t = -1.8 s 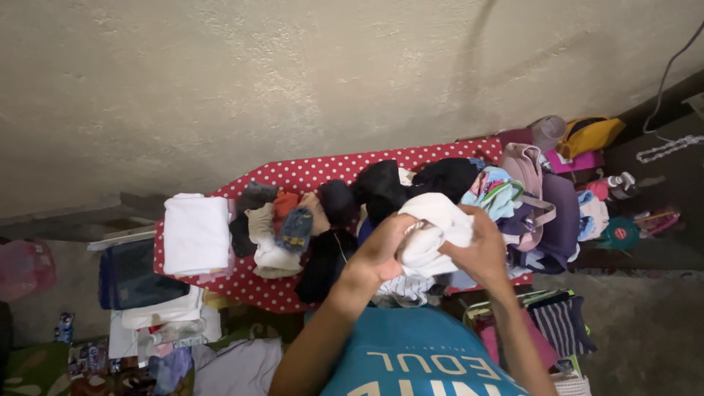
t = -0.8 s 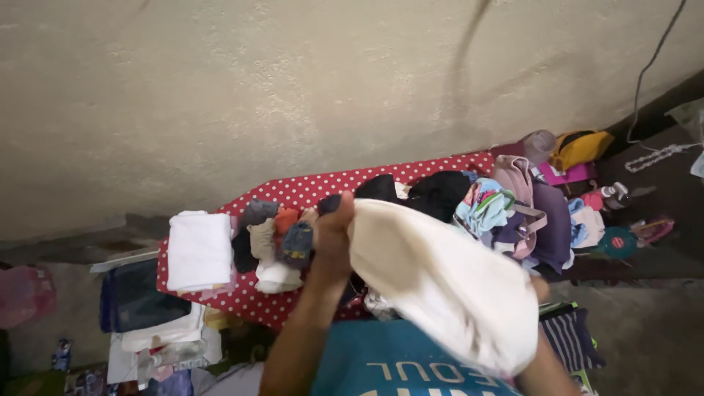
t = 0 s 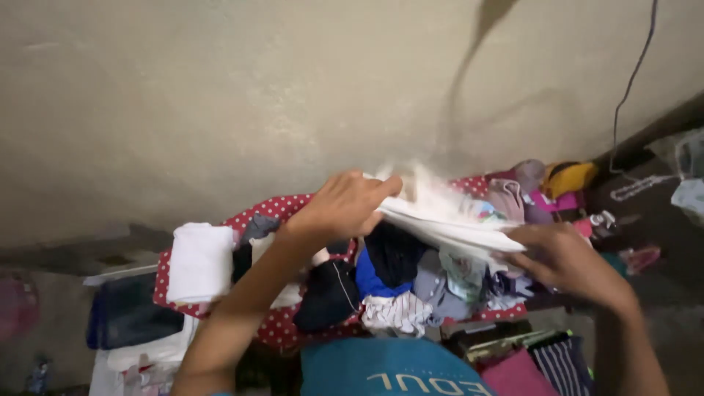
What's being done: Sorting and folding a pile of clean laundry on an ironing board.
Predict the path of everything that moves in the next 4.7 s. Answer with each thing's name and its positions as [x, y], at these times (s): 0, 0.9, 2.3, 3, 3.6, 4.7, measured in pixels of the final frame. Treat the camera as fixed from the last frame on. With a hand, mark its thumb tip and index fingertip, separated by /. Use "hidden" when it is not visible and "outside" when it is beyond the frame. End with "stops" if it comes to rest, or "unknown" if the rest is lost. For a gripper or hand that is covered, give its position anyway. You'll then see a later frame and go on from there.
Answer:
white tank top: [442, 218] [468, 229] [455, 249] [419, 244] [401, 264] [424, 228]
left hand: [376, 215]/[388, 194] [412, 216]/[405, 193] [399, 221]/[411, 225] [368, 316]/[370, 308] [375, 219]/[360, 202] [373, 193]/[375, 183]
right hand: [526, 259]/[506, 231] [632, 230]/[605, 225] [531, 256]/[522, 253] [507, 323]/[496, 313] [425, 233]/[434, 219] [489, 193]/[496, 184]

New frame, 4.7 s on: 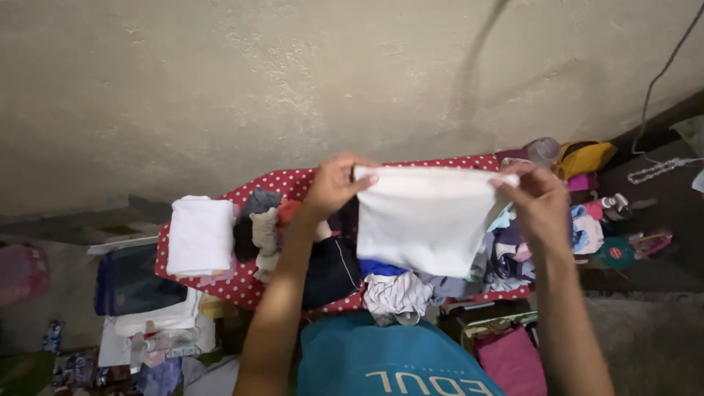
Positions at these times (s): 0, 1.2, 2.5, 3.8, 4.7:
white tank top: [427, 218] [400, 218] [413, 228] [400, 243] [433, 248]
left hand: [375, 180]/[377, 169] [421, 255]/[425, 244] [373, 236]/[366, 232] [384, 244]/[362, 227] [409, 286]/[416, 258]
right hand: [497, 184]/[504, 174] [437, 258]/[428, 221] [459, 224]/[464, 208] [448, 256]/[444, 233] [447, 223]/[459, 217]

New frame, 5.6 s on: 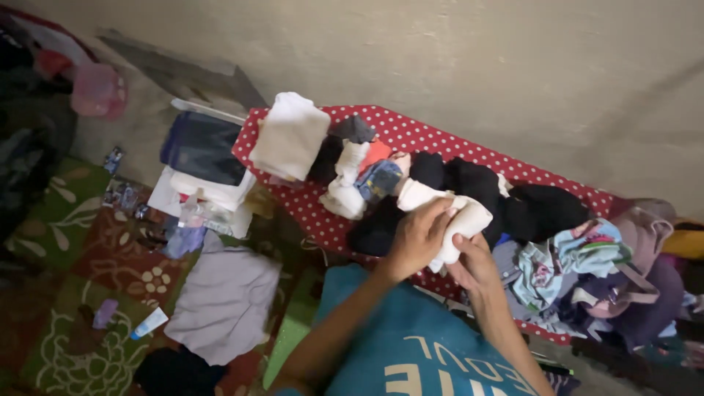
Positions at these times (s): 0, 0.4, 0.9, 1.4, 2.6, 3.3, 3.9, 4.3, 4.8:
white tank top: [455, 222] [444, 227] [406, 213] [341, 175] [318, 182] stops
light blue printed garment: [570, 260] [570, 260] [570, 260] [570, 260] [568, 251] [543, 293] [551, 240] [552, 240] [561, 293]
left hand: [448, 213]/[450, 200] [424, 200]/[426, 194] [379, 195]/[389, 181] [354, 188]/[333, 162] [534, 251]/[554, 237] [565, 292]/[595, 260] [528, 211]/[549, 173] [540, 258]/[557, 259] [578, 304]/[603, 289]
right hand: [457, 235]/[448, 209] [451, 232]/[445, 209] [438, 188]/[410, 185] [396, 206]/[399, 193] [542, 261]/[570, 258] [617, 290]/[631, 274] [589, 279]/[620, 269] [595, 283]/[603, 277] [651, 319]/[648, 316]

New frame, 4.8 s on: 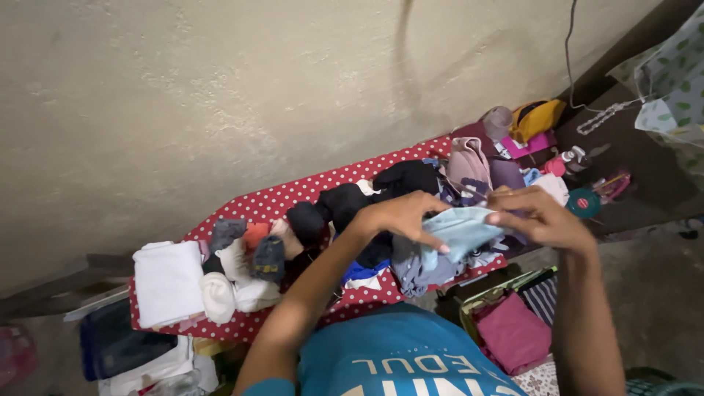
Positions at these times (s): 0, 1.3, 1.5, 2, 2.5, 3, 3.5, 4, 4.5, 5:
light blue printed garment: [460, 233] [360, 225] [353, 237] [354, 212] [345, 234] [348, 242] [338, 250] [325, 247] [322, 247] [325, 242]
left hand: [445, 248]/[457, 221] [366, 147]/[361, 139] [354, 163]/[346, 153] [401, 239]/[404, 224] [375, 220]/[368, 217] [362, 244]/[357, 227] [361, 246]/[373, 249] [356, 264]/[350, 239] [347, 258]/[345, 240] [332, 254]/[329, 245]
right hand: [490, 222]/[491, 220] [406, 289]/[383, 294] [401, 269]/[394, 260] [400, 199]/[409, 194] [386, 246]/[385, 206] [413, 223]/[402, 209] [393, 231]/[388, 224] [372, 243]/[373, 224] [357, 257]/[348, 236] [344, 254]/[337, 241]

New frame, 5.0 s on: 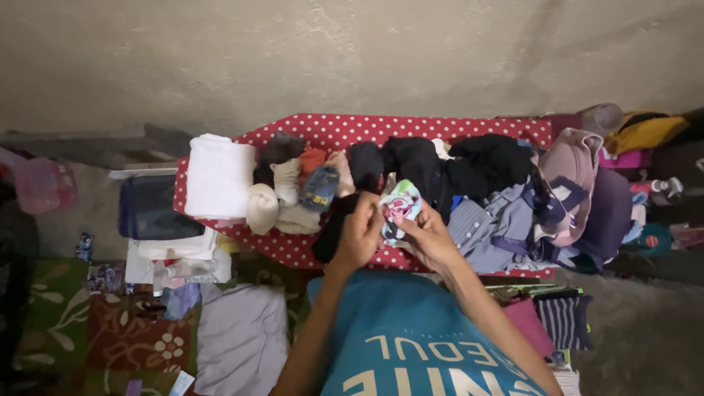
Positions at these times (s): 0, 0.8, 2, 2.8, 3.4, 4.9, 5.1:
light blue printed garment: [399, 208] [381, 207] [383, 220] stops
black garment: [418, 168] [418, 168] [497, 183] [518, 189] [458, 205] [487, 241] [476, 235]
left hand: [384, 214]/[383, 204] [378, 199]/[381, 186] [428, 145]/[441, 127] [429, 161]/[417, 154] [435, 182]/[436, 171] [452, 229]/[477, 189] [448, 202]/[467, 191]
right hand: [395, 217]/[391, 201] [392, 188]/[391, 187] [546, 224]/[564, 187] [584, 229]/[604, 210] [469, 242]/[467, 226] [520, 224]/[531, 209] [508, 232]/[530, 191]

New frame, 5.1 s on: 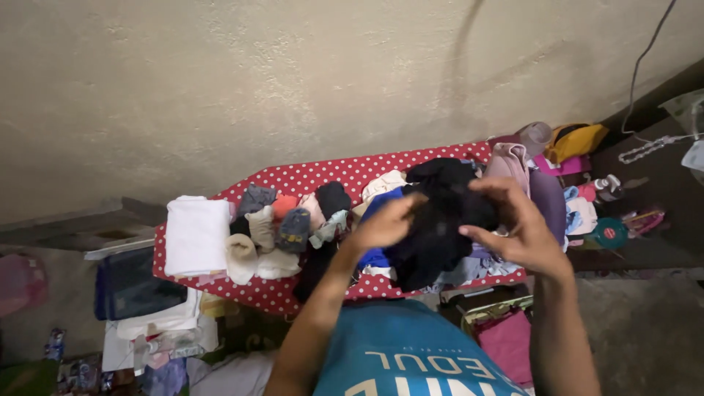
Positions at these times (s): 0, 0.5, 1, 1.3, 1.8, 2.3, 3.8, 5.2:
black garment: [438, 236] [429, 232] [431, 244] [427, 237] [418, 242] [418, 204] [430, 181] [408, 210]
left hand: [417, 217]/[432, 205] [377, 195]/[386, 208] [367, 212]/[347, 216] [368, 206]/[357, 217] [326, 190]/[316, 197] [342, 140]/[338, 137] [466, 258]/[469, 226] [408, 170]/[411, 163]
right hand: [465, 230]/[474, 191] [499, 239]/[498, 212] [506, 230]/[491, 225] [491, 241]/[491, 234] [517, 252]/[511, 252] [513, 266]/[513, 250] [452, 176]/[466, 140] [410, 241]/[409, 224]

